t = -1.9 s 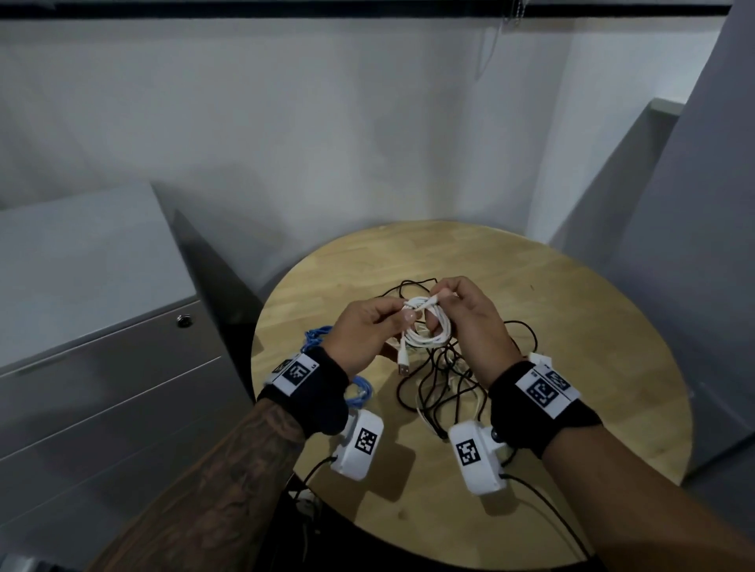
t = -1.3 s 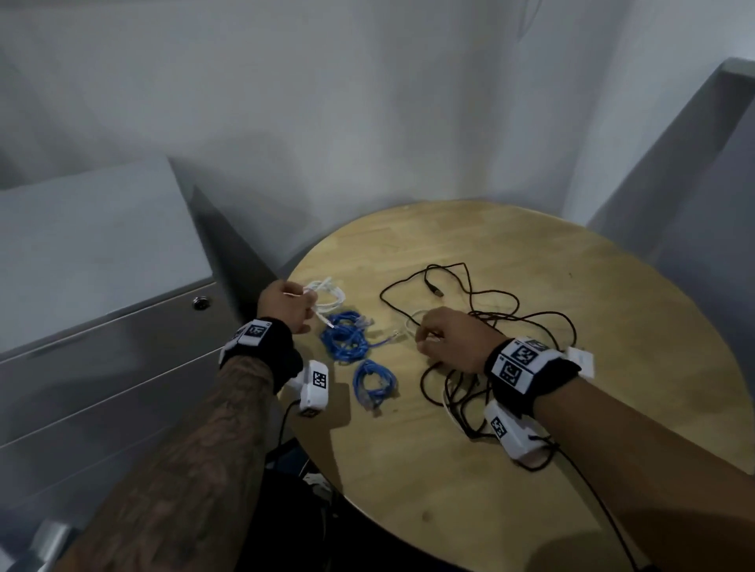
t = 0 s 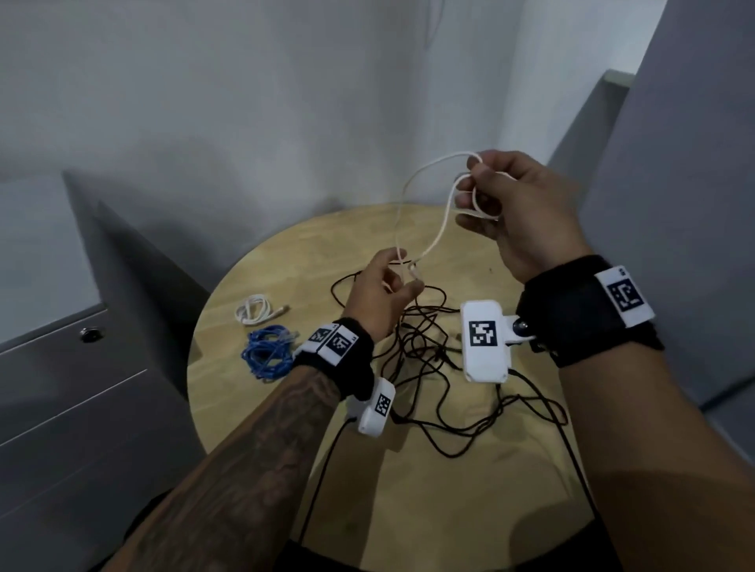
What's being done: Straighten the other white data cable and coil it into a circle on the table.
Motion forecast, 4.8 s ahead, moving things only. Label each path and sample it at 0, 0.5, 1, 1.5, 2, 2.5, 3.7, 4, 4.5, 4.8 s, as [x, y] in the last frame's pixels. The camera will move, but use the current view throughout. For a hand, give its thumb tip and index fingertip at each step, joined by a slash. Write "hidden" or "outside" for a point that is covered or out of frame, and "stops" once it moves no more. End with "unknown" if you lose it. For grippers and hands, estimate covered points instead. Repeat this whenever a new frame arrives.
white data cable: [448, 206] [441, 217] [425, 286] [416, 276] [417, 273] [359, 307] [421, 239] [391, 243] [388, 247] [372, 235]
left hand: [421, 281]/[409, 258] [435, 259]/[445, 278] [390, 267]/[393, 283] [374, 286]/[360, 313] [391, 311]/[406, 321] [315, 254]/[319, 245] [406, 248]/[422, 277] [368, 198]/[389, 194] [368, 246]/[389, 266] [350, 201]/[369, 197]
right hand: [471, 168]/[473, 162] [457, 206]/[465, 205] [401, 278]/[401, 302] [424, 258]/[431, 289] [436, 277]/[436, 280] [373, 332]/[395, 356] [458, 185]/[446, 205] [402, 261]/[392, 274] [407, 230]/[399, 243] [384, 245]/[370, 262]

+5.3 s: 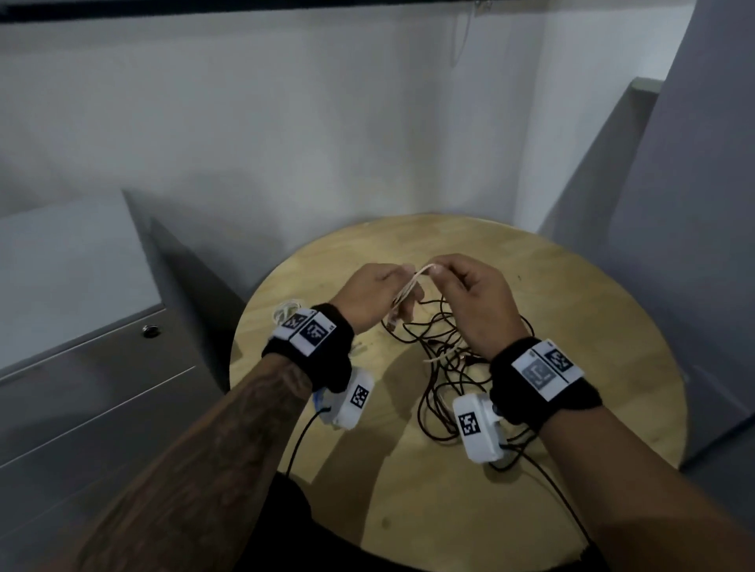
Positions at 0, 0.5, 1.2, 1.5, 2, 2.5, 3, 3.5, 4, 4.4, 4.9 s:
white data cable: [409, 287] [388, 287] [404, 299] [367, 291] [441, 295] [425, 297] [429, 322] [423, 316] [436, 313] [435, 319] [433, 325]
left hand: [410, 267]/[417, 299] [366, 257]/[379, 253] [395, 277]/[399, 304] [345, 269]/[355, 260] [428, 302]/[433, 329] [402, 276]/[420, 292] [413, 293]/[424, 309] [410, 291]/[424, 305] [426, 297]/[442, 294] [434, 300]/[435, 315] [429, 299]/[428, 314]
right hand: [435, 267]/[425, 275] [403, 331]/[402, 348] [441, 290]/[437, 299] [409, 336]/[409, 353] [463, 267]/[456, 278] [435, 298]/[433, 314] [446, 305]/[438, 309] [421, 318]/[421, 286] [435, 290]/[430, 290] [446, 290]/[439, 294] [438, 297]/[435, 293]

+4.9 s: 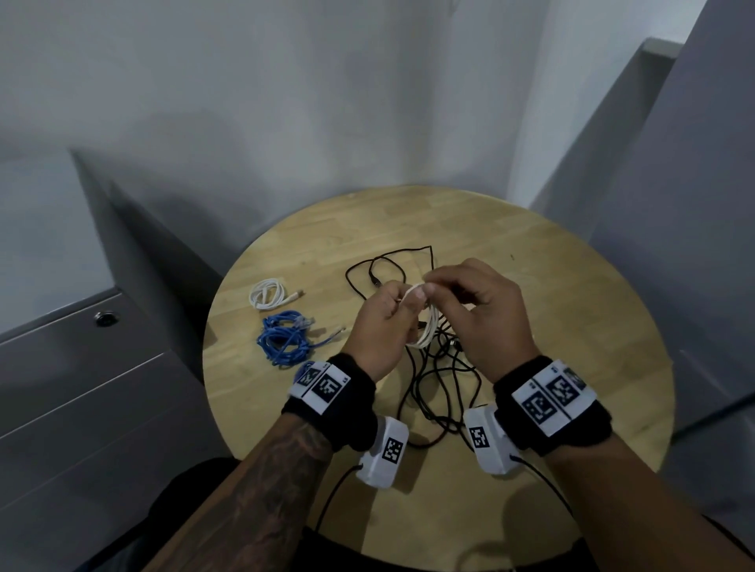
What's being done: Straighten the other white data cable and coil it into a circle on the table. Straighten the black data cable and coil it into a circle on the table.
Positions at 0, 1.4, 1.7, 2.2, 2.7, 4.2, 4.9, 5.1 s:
white data cable: [423, 315] [408, 305] [415, 313] [412, 312] [376, 282] hidden [326, 302] [326, 302]
black data cable: [436, 387] [436, 387] [436, 387] [436, 387] [436, 387] [496, 344] [449, 383] [440, 391]
left hand: [420, 286]/[418, 302] [397, 281]/[410, 281] [404, 289]/[412, 274] [405, 288]/[411, 291] [362, 262]/[367, 270] [426, 250]/[429, 256] [415, 297]/[424, 315] [415, 300]/[405, 329]
right hand: [430, 286]/[426, 280] [419, 289]/[405, 301] [413, 307]/[414, 316] [425, 296]/[411, 301] [428, 297]/[422, 294] [469, 241]/[462, 245] [435, 287]/[416, 249] [428, 299]/[419, 304]

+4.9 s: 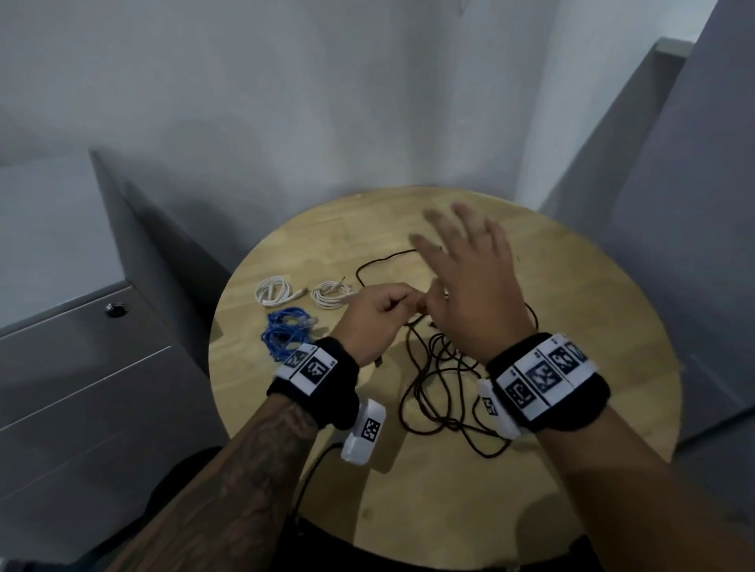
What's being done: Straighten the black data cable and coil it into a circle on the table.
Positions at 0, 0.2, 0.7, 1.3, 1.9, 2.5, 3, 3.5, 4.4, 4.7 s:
black data cable: [434, 372] [432, 377] [411, 344] [426, 346] [431, 324] [389, 313] [440, 316] [373, 290] [358, 290] [402, 316]
left hand: [414, 294]/[423, 312] [415, 296]/[404, 326] [371, 273]/[383, 261] [398, 290]/[409, 303] [376, 272]/[373, 301] [359, 265]/[376, 256] [421, 296]/[432, 321] [355, 260]/[369, 251] [335, 262]/[348, 257] [401, 289]/[413, 314]
right hand: [434, 283]/[417, 246] [428, 295]/[418, 300] [408, 329]/[407, 332] [437, 297]/[423, 289] [458, 307]/[453, 312] [394, 333]/[391, 354] [462, 266]/[456, 259] [393, 324]/[392, 345] [383, 332]/[393, 353] [420, 296]/[419, 311]

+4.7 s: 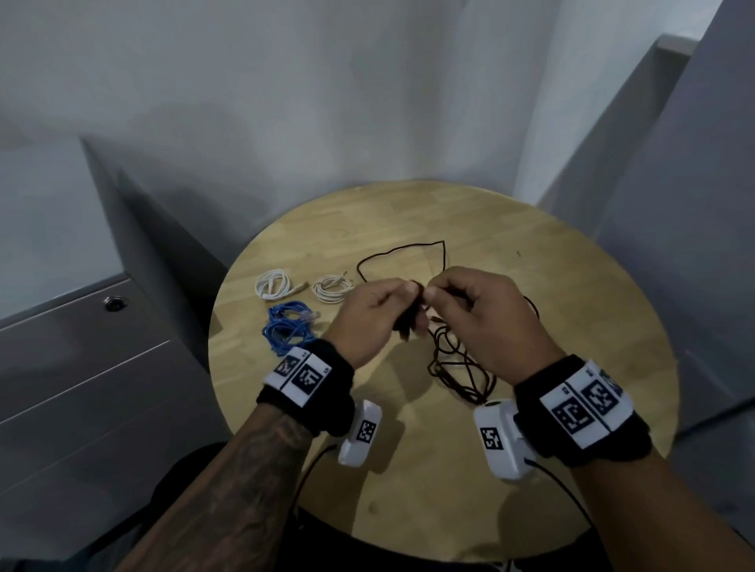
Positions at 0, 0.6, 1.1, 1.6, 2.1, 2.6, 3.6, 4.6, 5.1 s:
black data cable: [412, 311] [365, 281] [438, 305] [428, 305] [429, 314] [428, 320] [423, 317] [428, 324] [452, 326]
left hand: [409, 284]/[422, 310] [334, 251]/[350, 242] [428, 296]/[431, 322] [406, 274]/[425, 293] [418, 296]/[427, 301] [418, 302]/[424, 304] [407, 296]/[410, 302] [421, 303]/[423, 313] [453, 319]/[455, 323]
right hand: [430, 292]/[429, 307] [410, 342]/[410, 363] [459, 279]/[451, 287] [430, 302]/[426, 308] [459, 266]/[457, 281] [440, 303]/[431, 303] [406, 329]/[414, 278] [437, 287]/[430, 293] [466, 268]/[461, 284]

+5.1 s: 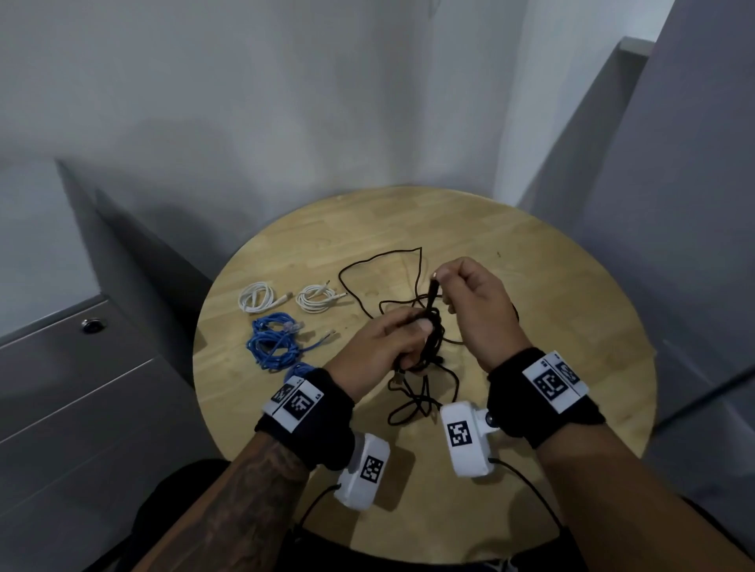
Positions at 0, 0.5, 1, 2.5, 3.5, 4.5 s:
black data cable: [429, 330] [431, 329] [412, 318] [396, 323] [384, 359] hidden
black data cable: [425, 375] [425, 375] [425, 375] [425, 375] [425, 356] [464, 341]
left hand: [429, 323]/[433, 327] [415, 311]/[426, 329] [394, 302]/[409, 304] [384, 306]/[386, 301] [399, 322]/[392, 318] [416, 205]/[420, 195]
right hand: [440, 273]/[437, 288] [426, 272]/[421, 291] [429, 285]/[424, 291] [403, 307]/[393, 302] [421, 365]/[428, 353] [467, 310]/[473, 268]

